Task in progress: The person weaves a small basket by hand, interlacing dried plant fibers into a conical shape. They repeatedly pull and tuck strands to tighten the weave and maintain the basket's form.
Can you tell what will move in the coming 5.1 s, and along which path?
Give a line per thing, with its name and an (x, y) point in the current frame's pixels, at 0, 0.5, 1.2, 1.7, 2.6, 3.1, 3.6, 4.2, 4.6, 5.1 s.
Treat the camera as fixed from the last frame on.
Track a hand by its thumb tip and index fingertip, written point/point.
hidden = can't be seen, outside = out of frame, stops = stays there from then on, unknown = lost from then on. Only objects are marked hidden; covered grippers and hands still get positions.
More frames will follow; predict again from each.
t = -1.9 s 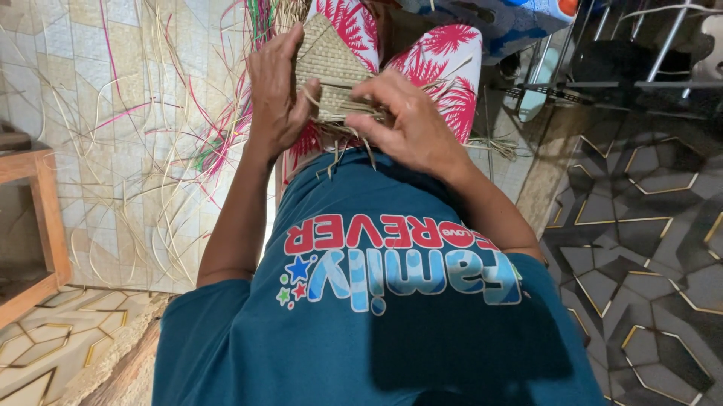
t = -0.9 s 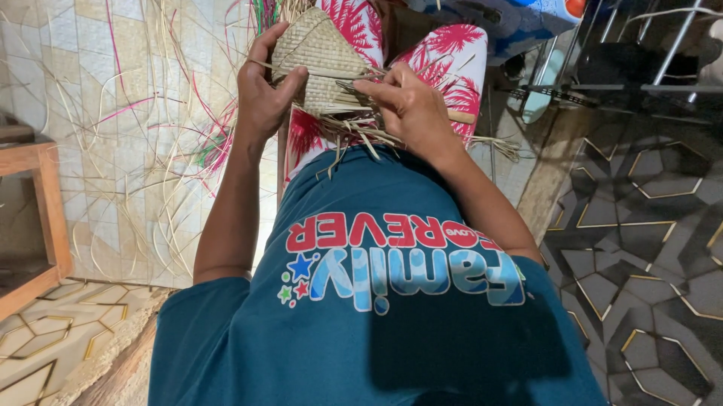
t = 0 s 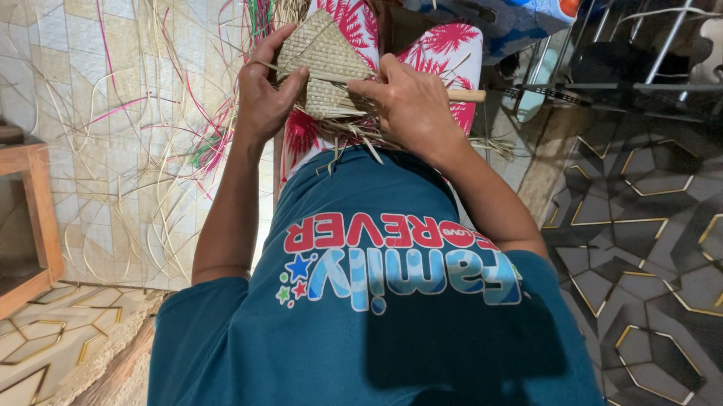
conical woven straw basket: (325, 70) (328, 70) (320, 67) (321, 68) (324, 68) (326, 70) (319, 66) (327, 57) (323, 43) (324, 60)
wooden-handled metal weaving tool: (456, 95) (454, 92) (436, 102) (435, 101) (436, 97) (428, 103) (427, 108) stops
left hand: (304, 69)/(293, 25) (304, 66)/(295, 22) (299, 61)/(291, 21) (305, 61)/(298, 23) (308, 62)/(303, 22) (306, 55)/(310, 22) unknown
right hand: (374, 102)/(352, 81) (368, 97)/(351, 80) (366, 90)/(344, 77) (359, 91)/(339, 79) (357, 94)/(338, 75) (352, 84)/(353, 83) (351, 84)/(348, 81) (340, 96)/(340, 68) (346, 84)/(339, 77) (349, 83)/(345, 79)

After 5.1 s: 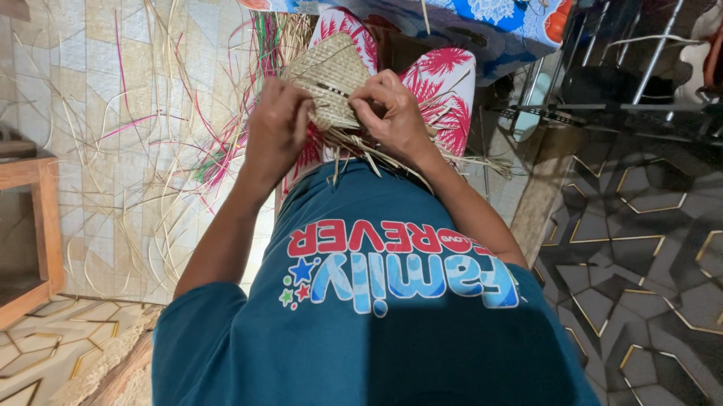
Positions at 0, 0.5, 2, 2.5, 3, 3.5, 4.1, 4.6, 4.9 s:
left hand: (309, 101)/(309, 102) (298, 91)/(300, 92) (321, 96)/(310, 97) (333, 104)/(306, 52) (321, 98)/(296, 91) (308, 87)/(292, 95) (292, 74)/(290, 51) (295, 77)/(295, 62) (306, 80)/(303, 75)
right hand: (355, 104)/(351, 101) (349, 107)/(349, 99) (355, 111)/(345, 96) (363, 115)/(344, 97) (374, 123)/(350, 103) (443, 125)/(424, 101) (444, 120)/(441, 112) (365, 101)/(368, 68) (355, 98)/(357, 68)

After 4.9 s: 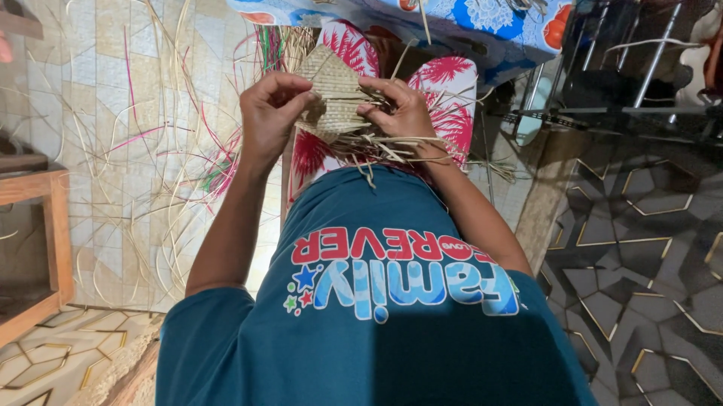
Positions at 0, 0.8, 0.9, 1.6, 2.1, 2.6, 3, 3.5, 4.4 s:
wooden-handled metal weaving tool: hidden hidden hidden hidden hidden (463, 135) (569, 128) (465, 132) (482, 145)
left hand: (313, 93)/(310, 88) (310, 94)/(298, 108) (307, 87)/(298, 112) (314, 95)/(303, 103) (308, 91)/(301, 97) (338, 96)/(312, 83) (349, 101)/(315, 82) (355, 121)/(325, 84) (326, 100)/(318, 83)
right hand: (360, 108)/(362, 80) (390, 85)/(378, 85) (403, 85)/(392, 87) (383, 82)/(384, 91) (432, 77)/(429, 91) (468, 79)/(462, 92) (643, 91)/(619, 78) (386, 126)/(393, 117) (409, 121)/(390, 103)

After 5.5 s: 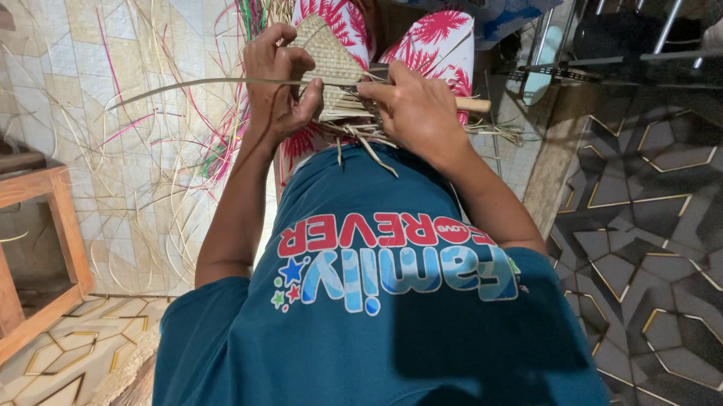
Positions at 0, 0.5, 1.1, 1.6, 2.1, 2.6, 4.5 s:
conical woven straw basket: (328, 68) (324, 68) (327, 68) (328, 67) (321, 67) (321, 66) (312, 47)
wooden-handled metal weaving tool: (465, 104) (470, 101) (463, 101) (457, 83) (440, 99) (449, 81) (427, 105)
left hand: (315, 81)/(303, 62) (311, 79)/(302, 62) (314, 77)/(304, 61) (315, 79)/(305, 62) (302, 75)/(295, 58) (306, 77)/(298, 60) (309, 63)/(320, 33)
right hand: (377, 106)/(360, 86) (382, 101)/(362, 85) (372, 105)/(358, 85) (372, 93)/(356, 82) (363, 88)/(344, 79) (376, 84)/(345, 77) (335, 100)/(334, 75)

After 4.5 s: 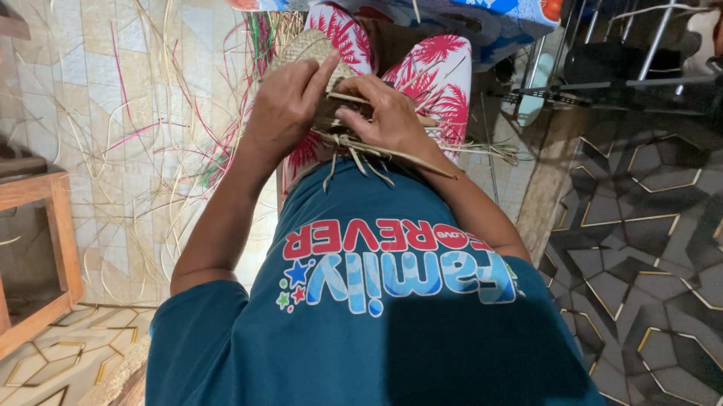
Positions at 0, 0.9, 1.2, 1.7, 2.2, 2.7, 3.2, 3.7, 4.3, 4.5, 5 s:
conical woven straw basket: (321, 65) (315, 72) (318, 78) (317, 81) (318, 80) (316, 78) (319, 72) (318, 78) (314, 83) (306, 79) (309, 78)
wooden-handled metal weaving tool: (427, 122) (426, 122) (426, 124) (425, 123) (425, 123) (423, 122) (424, 123) (425, 121) (437, 119) (461, 122) (457, 127)
left hand: (317, 80)/(330, 53) (339, 132)/(332, 97) (295, 93)/(296, 99) (292, 91)/(294, 98) (295, 91)/(292, 100) (304, 89)/(302, 96) (323, 95)/(311, 92) (306, 88)/(281, 62) (301, 88)/(288, 83) (287, 77)/(274, 79) (272, 101)/(279, 75)
right hand: (341, 114)/(341, 91) (346, 107)/(340, 97) (344, 109)/(342, 95) (345, 101)/(343, 92) (344, 103)/(342, 92) (345, 101)/(342, 92) (343, 103)/(346, 99) (346, 107)/(341, 98) (358, 123)/(341, 93) (401, 100)/(361, 86) (400, 106)/(363, 86)

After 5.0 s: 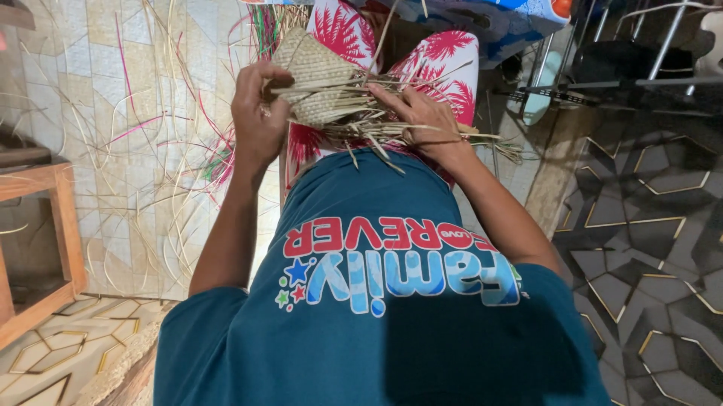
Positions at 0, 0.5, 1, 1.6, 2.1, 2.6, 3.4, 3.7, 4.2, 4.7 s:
wooden-handled metal weaving tool: (465, 130) (489, 130) hidden hidden (527, 100) (470, 108) (462, 109) (462, 102) (435, 114) (448, 96)
left hand: (282, 102)/(290, 75) (299, 92)/(299, 83) (302, 91)/(298, 87) (307, 87)/(291, 80) (337, 76)/(301, 76) (319, 84)/(301, 76) (323, 85)/(304, 77) (323, 86)/(304, 78) (316, 84)/(298, 76) (321, 88)/(303, 77)
right hand: (409, 107)/(373, 87) (437, 100)/(408, 82) (458, 120)/(460, 92) (491, 113)/(479, 96) (422, 74)/(395, 61) (390, 97)/(370, 83) (382, 107)/(367, 88) (380, 106)/(366, 87) (373, 99)/(359, 90) (380, 96)/(357, 89)

